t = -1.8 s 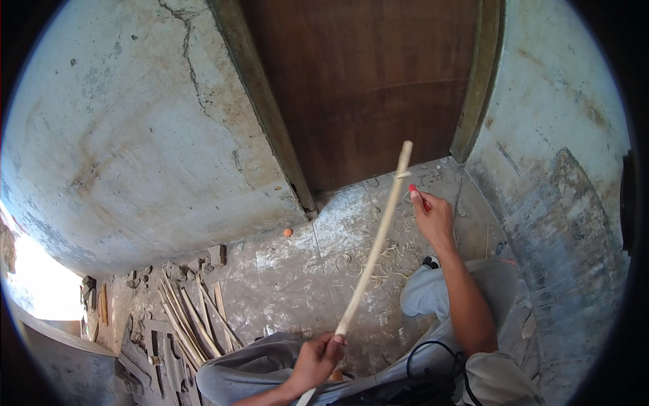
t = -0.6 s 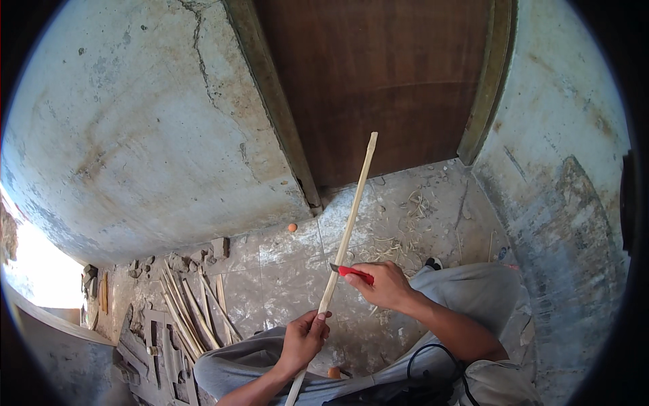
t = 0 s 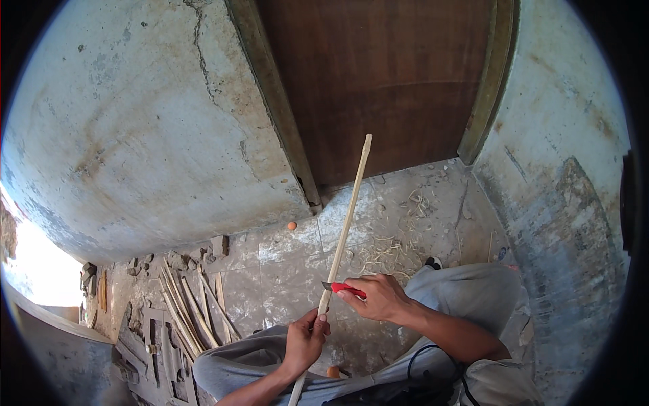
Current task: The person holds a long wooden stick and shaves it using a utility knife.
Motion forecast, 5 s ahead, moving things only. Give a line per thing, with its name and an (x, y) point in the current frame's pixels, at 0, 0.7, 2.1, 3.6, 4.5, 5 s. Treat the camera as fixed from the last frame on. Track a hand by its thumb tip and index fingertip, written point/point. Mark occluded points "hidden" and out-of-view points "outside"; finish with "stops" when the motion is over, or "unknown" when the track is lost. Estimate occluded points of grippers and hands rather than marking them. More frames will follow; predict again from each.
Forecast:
long pale wooden stick: (334, 270) (329, 274) (327, 273) (342, 278) (349, 272) (345, 283)
red utility knife: (344, 288) (337, 295) (358, 268) (363, 245) (373, 239) (359, 262)
left hand: (324, 316)/(329, 314) (324, 317)/(328, 315) (321, 313)/(332, 313) (330, 323)/(336, 327) (327, 319)/(337, 326) (332, 298)/(341, 300)
right hand: (342, 296)/(347, 287) (337, 302)/(344, 292) (356, 271)/(359, 265) (362, 251)/(369, 243) (360, 244)/(359, 253) (346, 270)/(348, 278)

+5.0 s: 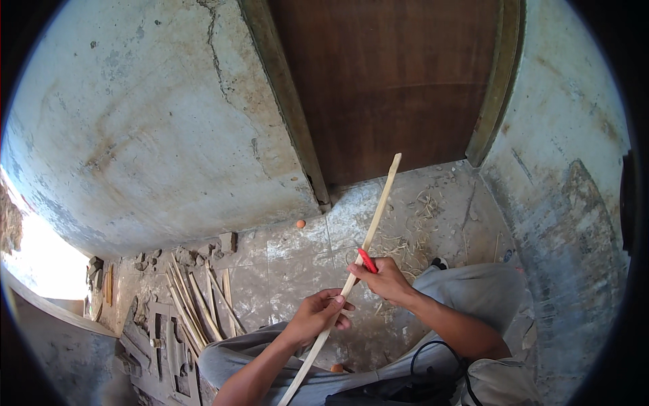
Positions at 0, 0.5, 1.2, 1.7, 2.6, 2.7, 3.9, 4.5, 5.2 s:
long pale wooden stick: (352, 279) (329, 280) (334, 285) (331, 282) (345, 287) (344, 286) (356, 299) (329, 284) (330, 286)
red utility knife: (366, 259) (352, 272) (349, 276) (347, 279) (372, 245) (373, 244) (413, 206) (348, 275) (346, 276)
left hand: (339, 294)/(348, 296) (326, 293)/(334, 298) (328, 298)/(338, 303) (326, 296)/(336, 300) (335, 311)/(344, 318) (336, 312)/(345, 319) (339, 324)/(345, 332) (324, 306)/(328, 309) (328, 309)/(332, 309)
right hand: (353, 267)/(354, 275) (354, 278)/(354, 265) (352, 283)/(355, 272) (351, 285)/(353, 275) (372, 252)/(375, 242) (373, 250)/(375, 240) (407, 212)/(411, 213) (347, 280)/(350, 273) (346, 283)/(352, 275)

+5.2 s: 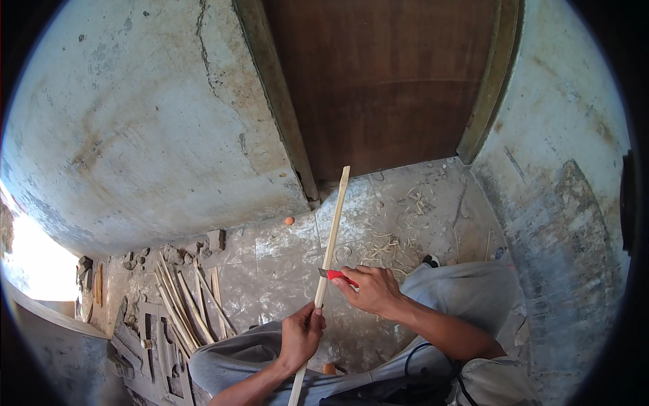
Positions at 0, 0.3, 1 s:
red utility knife: (338, 276) (338, 274) (343, 261)
left hand: (320, 310)/(324, 309) (320, 310)/(325, 314) (322, 316)/(323, 323)
right hand: (338, 283)/(344, 274) (338, 279)/(345, 271) (344, 265)/(349, 258)

